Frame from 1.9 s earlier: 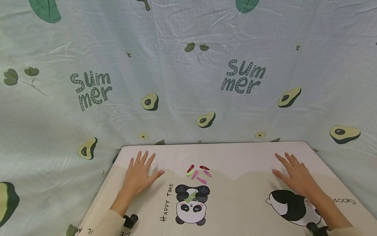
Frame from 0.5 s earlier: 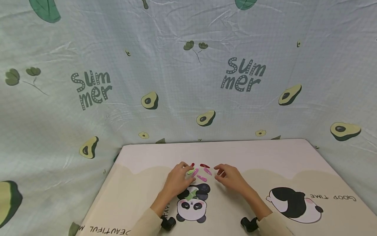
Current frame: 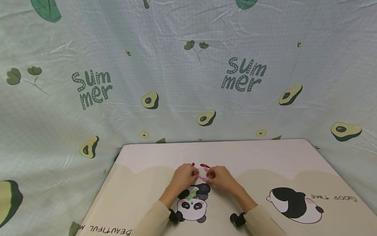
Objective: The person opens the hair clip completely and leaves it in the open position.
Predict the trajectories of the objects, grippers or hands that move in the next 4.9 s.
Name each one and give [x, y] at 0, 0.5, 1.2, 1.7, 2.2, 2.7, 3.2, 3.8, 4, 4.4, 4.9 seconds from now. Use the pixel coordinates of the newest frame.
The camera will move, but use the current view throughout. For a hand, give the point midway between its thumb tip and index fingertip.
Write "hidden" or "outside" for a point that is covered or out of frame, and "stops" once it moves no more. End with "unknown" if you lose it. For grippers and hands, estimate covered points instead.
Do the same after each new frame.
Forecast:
pink snap hair clip: [203, 178] [203, 178] [205, 174] [211, 169] [215, 164] [215, 164] stops
left hand: [196, 175] [197, 176] [198, 173] [203, 168] [209, 163] [208, 163] [208, 165] [209, 168] stops
right hand: [205, 179] [204, 180] [206, 175] [212, 171] [217, 165] [217, 167] stops

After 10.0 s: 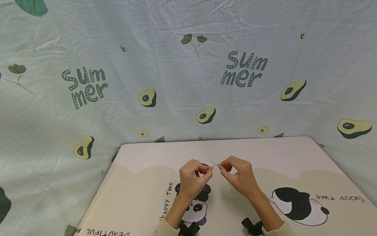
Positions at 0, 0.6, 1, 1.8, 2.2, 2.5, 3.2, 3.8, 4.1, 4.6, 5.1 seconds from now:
pink snap hair clip: [215, 165] [215, 164] [216, 162] [218, 161] [225, 155] [229, 154] [231, 158] stops
left hand: [207, 169] [208, 169] [207, 168] [209, 164] [217, 158] [222, 157] [223, 159] [223, 160] [221, 158] [205, 156] [198, 164]
right hand: [218, 168] [218, 166] [220, 165] [222, 164] [228, 157] [233, 156] [234, 159] [234, 159] [233, 155] [223, 154] [210, 165]

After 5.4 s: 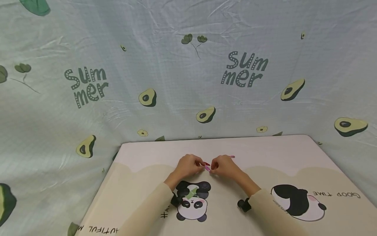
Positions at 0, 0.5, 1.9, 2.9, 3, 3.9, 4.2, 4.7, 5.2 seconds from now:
pink snap hair clip: [207, 168] [208, 168] [208, 167] [215, 164] [216, 164] [219, 168] stops
left hand: [201, 167] [203, 166] [202, 165] [208, 164] [209, 164] [212, 168] stops
right hand: [209, 171] [209, 171] [211, 167] [218, 165] [219, 165] [221, 169] stops

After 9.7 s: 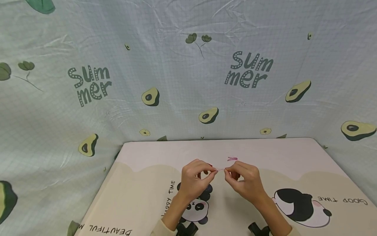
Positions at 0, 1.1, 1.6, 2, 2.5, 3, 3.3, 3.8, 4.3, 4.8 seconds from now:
pink snap hair clip: [221, 169] [220, 169] [220, 167] [220, 168] [221, 166] [232, 160] [234, 160] [235, 163] stops
left hand: [213, 171] [213, 170] [212, 170] [212, 169] [213, 167] [223, 161] [227, 160] [227, 162] stops
right hand: [223, 173] [223, 173] [223, 171] [223, 171] [224, 170] [235, 163] [237, 162] [238, 165] stops

